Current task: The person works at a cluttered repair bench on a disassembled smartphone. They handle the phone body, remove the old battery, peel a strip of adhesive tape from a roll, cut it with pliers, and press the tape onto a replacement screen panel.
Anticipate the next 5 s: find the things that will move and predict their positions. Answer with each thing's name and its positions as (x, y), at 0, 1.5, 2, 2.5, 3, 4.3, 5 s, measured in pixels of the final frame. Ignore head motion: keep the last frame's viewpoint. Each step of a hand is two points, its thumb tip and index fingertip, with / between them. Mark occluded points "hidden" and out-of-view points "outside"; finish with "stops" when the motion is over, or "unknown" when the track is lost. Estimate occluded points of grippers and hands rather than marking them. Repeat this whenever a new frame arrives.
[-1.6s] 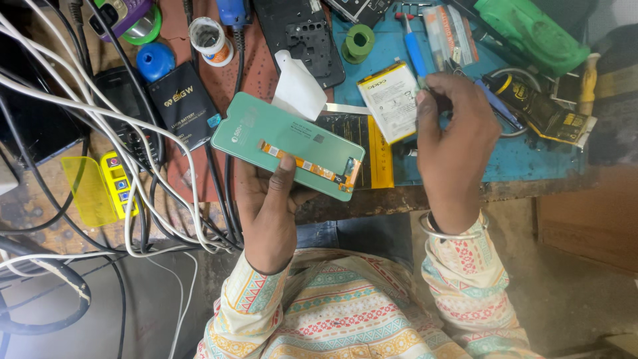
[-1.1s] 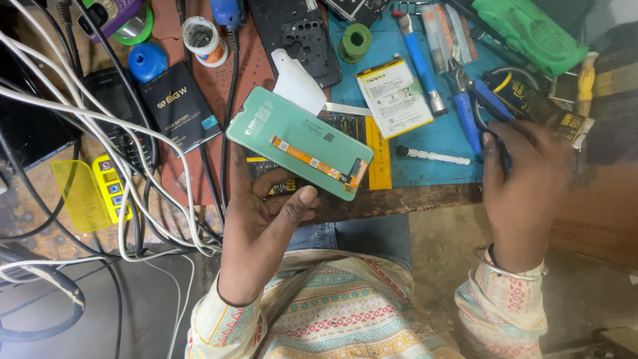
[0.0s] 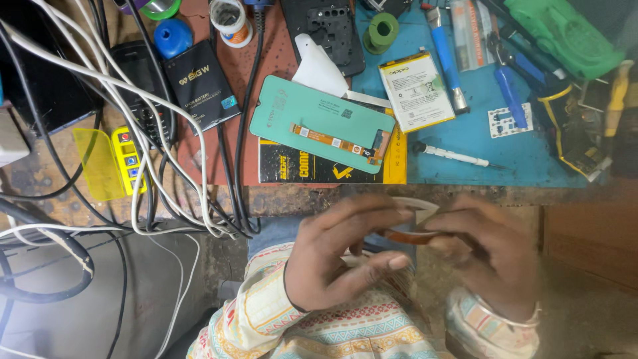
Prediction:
roll of amber tape: (411, 220) (393, 232) (390, 231) (416, 229) (425, 226) (414, 218) (398, 173)
left hand: (394, 256)/(394, 214) (367, 252)/(385, 227) (368, 256)/(385, 235) (374, 260)/(381, 237) (374, 253)/(377, 239) (366, 234)/(369, 227) (346, 205)/(347, 190)
right hand: (438, 252)/(435, 229) (404, 263)/(417, 234) (393, 269)/(407, 233) (387, 271)/(407, 246) (392, 266)/(408, 246) (382, 262)/(400, 236) (358, 223)/(374, 196)

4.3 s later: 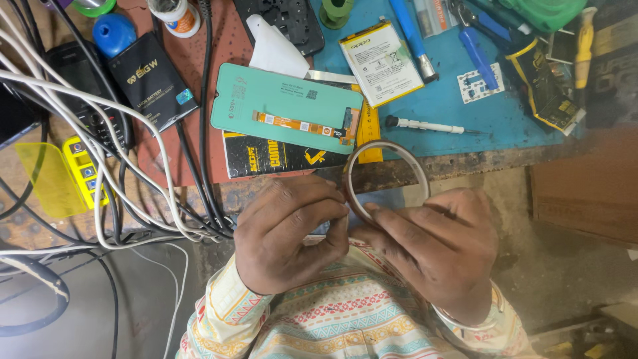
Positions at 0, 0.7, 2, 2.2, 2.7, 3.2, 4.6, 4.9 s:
roll of amber tape: (387, 184) (363, 136) (341, 138) (346, 154) (333, 189) (318, 191) (307, 197) (300, 193)
left hand: (342, 210)/(341, 200) (314, 181)/(310, 162) (266, 206)/(272, 199) (265, 220)/(270, 207) (286, 206)/(260, 180) (321, 258)/(278, 182) (283, 206)/(280, 155) (285, 184)/(286, 161)
right hand: (363, 238)/(377, 207) (331, 199)/(343, 167) (310, 192)/(314, 164) (312, 207)/(314, 174) (326, 218)/(343, 194) (351, 237)/(327, 198) (317, 248)/(311, 204) (310, 240)/(305, 196)

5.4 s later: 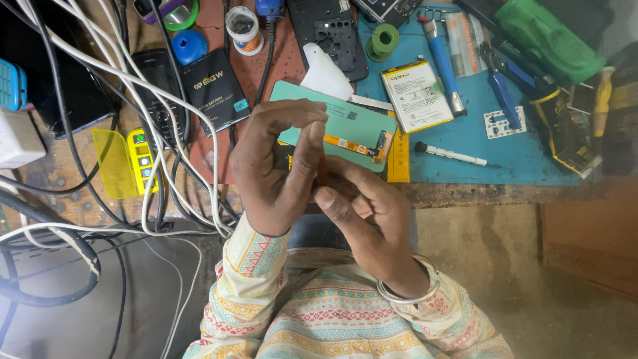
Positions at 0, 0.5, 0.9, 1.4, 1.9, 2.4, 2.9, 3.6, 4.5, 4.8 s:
green phone screen panel: (334, 126) (334, 126) (333, 100) stops
roll of amber tape: (321, 168) (310, 156) (310, 151) (321, 143) (316, 158) (318, 164) (321, 167) (324, 183) stops
blue-handled cutting pliers: (504, 81) (504, 81) (504, 81) (504, 81) (499, 74) (520, 62) (405, 126) (377, 146) (389, 145) (387, 146)
left hand: (318, 129)/(312, 123) (279, 129)/(277, 126) (285, 122)/(281, 120) (295, 110)/(291, 107) (296, 112)/(291, 107) (299, 115)/(295, 108) (308, 118)/(304, 114) (334, 130)/(327, 121) stops
right hand: (326, 196)/(317, 160) (380, 185)/(381, 160) (343, 132)/(360, 95) (503, 101)/(515, 84) (505, 98)/(509, 88) (561, 59)/(551, 40) (401, 138)/(408, 103) (368, 166)/(379, 126) (383, 159)/(379, 121) (377, 162)/(379, 126)

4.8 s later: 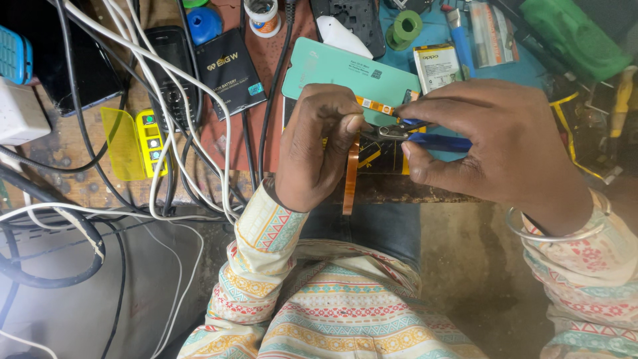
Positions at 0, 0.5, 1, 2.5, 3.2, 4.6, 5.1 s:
roll of amber tape: (351, 174) (345, 175) (355, 161) (506, 125) (516, 128) stops
blue-handled cutting pliers: (419, 134) (514, 83) (508, 97) stops
small strip of amber tape: hidden hidden hidden (321, 109) (373, 153) (439, 171) (450, 171)
left hand: (357, 119)/(352, 110) (347, 123)/(343, 113) (344, 125)/(339, 116) (241, 137)/(284, 96) (347, 280)/(326, 145) (389, 159)/(394, 133) (366, 134)/(396, 60)
right hand: (404, 151)/(408, 113) (502, 93)/(525, 74) (359, 185)/(379, 136) (482, 146)/(513, 129) (412, 176)/(392, 153) (450, 182)/(446, 176) (463, 180)/(457, 175)

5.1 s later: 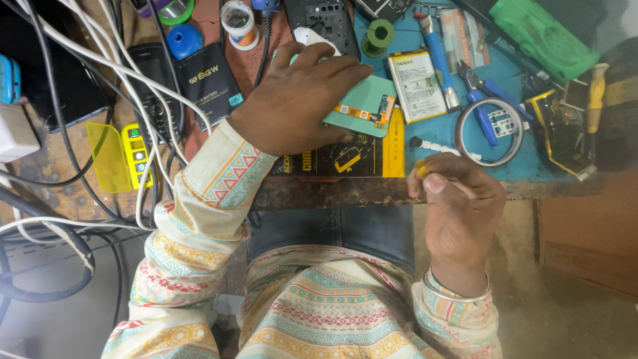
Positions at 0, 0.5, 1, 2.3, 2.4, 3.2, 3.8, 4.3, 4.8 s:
green phone screen panel: (334, 95) (330, 101) (343, 91) (303, 97) (303, 98) (312, 109) (321, 112) stops
small strip of amber tape: (422, 170) (422, 162) (435, 124) (346, 82) (344, 79) (340, 85) (351, 81) stops
left hand: (342, 138)/(365, 65) (342, 136)/(373, 58) (365, 119)/(376, 55) (321, 102)/(342, 56) (323, 112)/(343, 67) (329, 113)/(318, 94) (325, 86)/(316, 74) (305, 86)/(307, 69) (327, 84)/(316, 71)
right hand: (434, 178)/(429, 173) (432, 172)/(429, 164) (438, 133)/(439, 126) (359, 111)/(359, 84) (350, 119)/(352, 91) (359, 93)/(370, 66) (373, 88)/(386, 74) (379, 93)/(397, 80) (374, 88)/(389, 79)

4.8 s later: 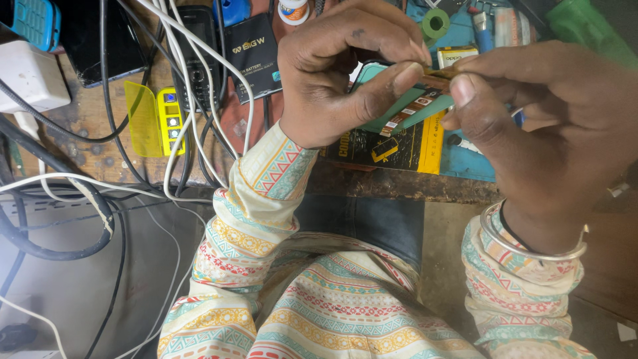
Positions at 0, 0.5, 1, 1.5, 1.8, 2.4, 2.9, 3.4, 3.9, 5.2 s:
small strip of amber tape: (439, 73) (429, 74) (424, 75) (426, 77) (430, 74) (429, 75) (427, 74) (427, 74) (449, 84) (437, 70)
left hand: (410, 75)/(406, 60) (403, 75)/(395, 59) (399, 72)/(391, 53) (393, 69)/(390, 53) (393, 67)/(390, 51) (395, 70)/(394, 55) (414, 95)/(424, 60) (412, 92)/(420, 59) (415, 96)/(432, 76) (403, 66)/(416, 50)
right hand: (463, 84)/(477, 76) (458, 100)/(470, 78) (453, 101)/(464, 80) (450, 98)/(464, 71) (465, 100)/(468, 73) (456, 106)/(475, 78) (456, 92)/(471, 79) (458, 97)/(470, 76) (465, 99)/(468, 70) (449, 87)/(468, 67)

